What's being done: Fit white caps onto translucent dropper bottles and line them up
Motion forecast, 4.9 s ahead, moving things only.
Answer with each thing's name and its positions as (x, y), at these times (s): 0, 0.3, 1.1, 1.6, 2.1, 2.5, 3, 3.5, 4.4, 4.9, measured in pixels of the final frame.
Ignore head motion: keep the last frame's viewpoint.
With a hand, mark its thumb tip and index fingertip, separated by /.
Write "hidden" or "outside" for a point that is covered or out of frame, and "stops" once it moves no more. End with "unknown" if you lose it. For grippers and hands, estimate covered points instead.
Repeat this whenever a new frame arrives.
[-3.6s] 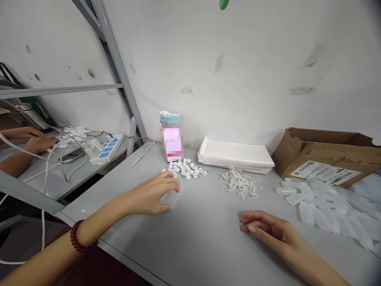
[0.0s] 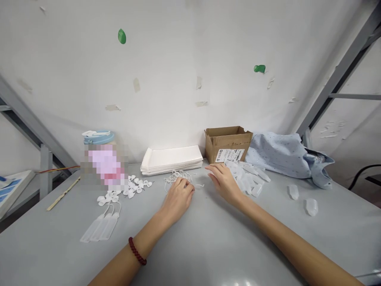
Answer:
translucent dropper bottle: (210, 172) (202, 174) (196, 186) (196, 189) (199, 192) (195, 193) (198, 194) (193, 203) (118, 224) (116, 227)
white cap with thin strap: hidden (184, 183) (188, 179) (192, 184) (193, 182) (191, 184) (195, 181) (192, 192) hidden hidden
left hand: (193, 190)/(196, 193) (185, 181)/(187, 182) (189, 181)/(190, 180) (193, 185)/(194, 182) (196, 187)/(196, 187) (195, 188)/(197, 188) (191, 186)/(193, 181) (200, 214)/(200, 196) (122, 237)/(128, 212) (117, 243)/(125, 217)
right hand: (211, 174)/(204, 170) (207, 176)/(207, 172) (197, 191)/(197, 186) (196, 196)/(192, 180) (196, 196)/(196, 190) (192, 202)/(197, 187) (197, 193)/(195, 183) (192, 199)/(188, 195) (176, 235)/(171, 223) (176, 236)/(171, 225)

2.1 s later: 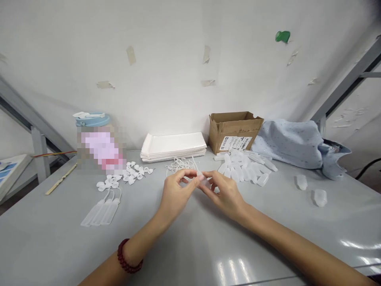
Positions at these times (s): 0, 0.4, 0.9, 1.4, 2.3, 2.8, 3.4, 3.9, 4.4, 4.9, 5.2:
translucent dropper bottle: (203, 180) (200, 181) (203, 183) (197, 192) (117, 210) (116, 213) stops
white cap with thin strap: (197, 169) (195, 171) (199, 169) (197, 180) hidden hidden hidden hidden (121, 196) stops
left hand: (201, 175)/(200, 175) (199, 176)/(201, 176) (195, 174)/(197, 169) (204, 203)/(205, 184) (123, 222)/(129, 198) (118, 227)/(126, 202) (119, 224)/(127, 198) (152, 179)/(156, 171) (183, 182)/(186, 185) (170, 164)/(171, 165) (178, 171)/(175, 170)
right hand: (200, 184)/(199, 178) (196, 190)/(202, 175) (203, 181)/(199, 171) (197, 188)/(191, 182) (179, 223)/(174, 210) (179, 224)/(173, 213) (180, 227)/(177, 222) (184, 222)/(181, 225) (228, 158)/(221, 155) (228, 160)/(224, 158) (235, 161)/(226, 153)

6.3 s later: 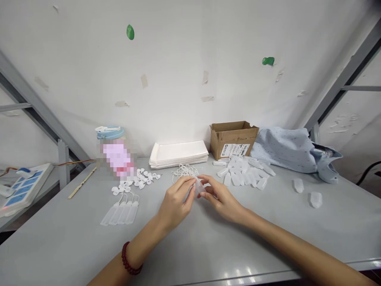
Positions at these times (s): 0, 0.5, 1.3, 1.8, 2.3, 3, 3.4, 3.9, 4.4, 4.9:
translucent dropper bottle: (198, 188) (199, 188) (201, 185) (199, 188) (169, 197) (139, 210) stops
white cap with thin strap: (196, 180) (197, 180) (199, 178) (197, 177) (168, 184) hidden hidden hidden hidden (143, 196)
left hand: (193, 188)/(200, 182) (194, 188)/(199, 181) (199, 194)/(201, 183) (202, 199)/(202, 178) (169, 204)/(169, 188) (138, 219)/(144, 200) (136, 219)/(143, 200) (135, 218)/(144, 200) (165, 195)/(173, 183) (178, 178)/(182, 177)
right hand: (203, 192)/(197, 178) (203, 191)/(196, 178) (203, 186)/(198, 179) (203, 187)/(198, 182) (205, 186)/(203, 177) (205, 181)/(205, 175) (205, 181)/(206, 174) (207, 178)/(208, 172) (214, 175)/(212, 171) (216, 172)/(213, 166)

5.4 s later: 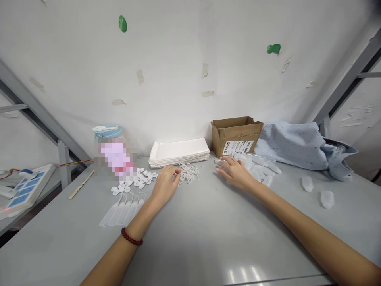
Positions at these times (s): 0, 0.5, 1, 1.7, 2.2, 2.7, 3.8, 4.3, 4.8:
translucent dropper bottle: hidden hidden hidden (210, 171) (209, 172) (203, 180) (202, 188) (204, 191) (205, 200)
white cap with thin strap: hidden hidden hidden (185, 176) (193, 177) (194, 176) (199, 178) (202, 176) (204, 183)
left hand: (178, 174)/(182, 174) (175, 169)/(178, 169) (178, 176)/(182, 177) (187, 175)/(186, 178) (194, 178)/(197, 179) (193, 180)/(195, 178) (197, 186)/(200, 176) (201, 197)/(207, 180) (205, 211)/(209, 183)
right hand: (219, 168)/(217, 166) (215, 167)/(216, 167) (215, 168)/(214, 168) (209, 174)/(204, 165) (210, 171)/(213, 166) (203, 182)/(210, 179) (204, 186)/(199, 181) (206, 180)/(198, 183) (208, 185)/(197, 189)

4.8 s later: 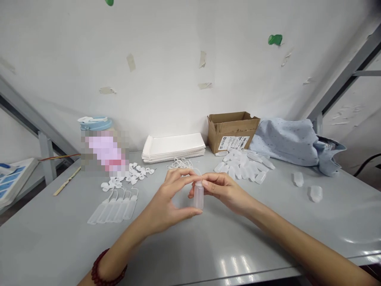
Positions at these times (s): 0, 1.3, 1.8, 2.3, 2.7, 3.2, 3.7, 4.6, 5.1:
translucent dropper bottle: (199, 196) (164, 207) (127, 205) (130, 205) (128, 207) (118, 207) (117, 208) (126, 204) (126, 204)
white cap with thin strap: (198, 180) (170, 191) (141, 190) (140, 195) (139, 197) (137, 195) (136, 197) (138, 193) (138, 193)
left hand: (199, 208)/(204, 179) (169, 215)/(175, 198) (137, 212)/(145, 193) (135, 216)/(144, 197) (134, 218)/(143, 198) (132, 219)/(142, 198) (132, 219)/(141, 199) (183, 176)/(184, 178) (176, 167)/(178, 168)
right hand: (203, 182)/(191, 185) (192, 201)/(188, 209) (191, 204)/(188, 212) (193, 203)/(188, 210) (193, 204)/(189, 211) (197, 193)/(195, 200) (198, 192)/(195, 200) (227, 169)/(216, 170) (228, 168)/(214, 168)

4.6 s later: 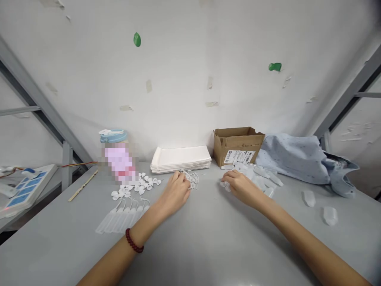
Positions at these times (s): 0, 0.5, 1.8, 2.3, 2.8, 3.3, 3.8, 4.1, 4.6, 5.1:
translucent dropper bottle: (225, 185) (224, 184) (216, 186) (207, 196) (203, 197) (202, 196) (202, 200) (185, 216) (161, 227) (150, 220)
white cap with thin strap: hidden (184, 179) (184, 181) (194, 195) (196, 192) (201, 191) (201, 195) (185, 202) (162, 213) (152, 207)
left hand: (189, 189)/(191, 191) (183, 179)/(185, 180) (186, 179)/(184, 180) (193, 195)/(192, 203) (194, 192)/(194, 192) (205, 207)/(204, 193) (206, 215)/(207, 195) (187, 225)/(192, 203) (161, 237)/(168, 213) (150, 228)/(158, 208)
right hand: (233, 183)/(222, 184) (234, 183)/(220, 182) (222, 186)/(212, 184) (208, 199)/(201, 189) (204, 202)/(196, 192) (203, 201)/(203, 188) (200, 206)/(201, 193) (193, 225)/(188, 202) (169, 241)/(162, 217) (150, 233)/(153, 214)

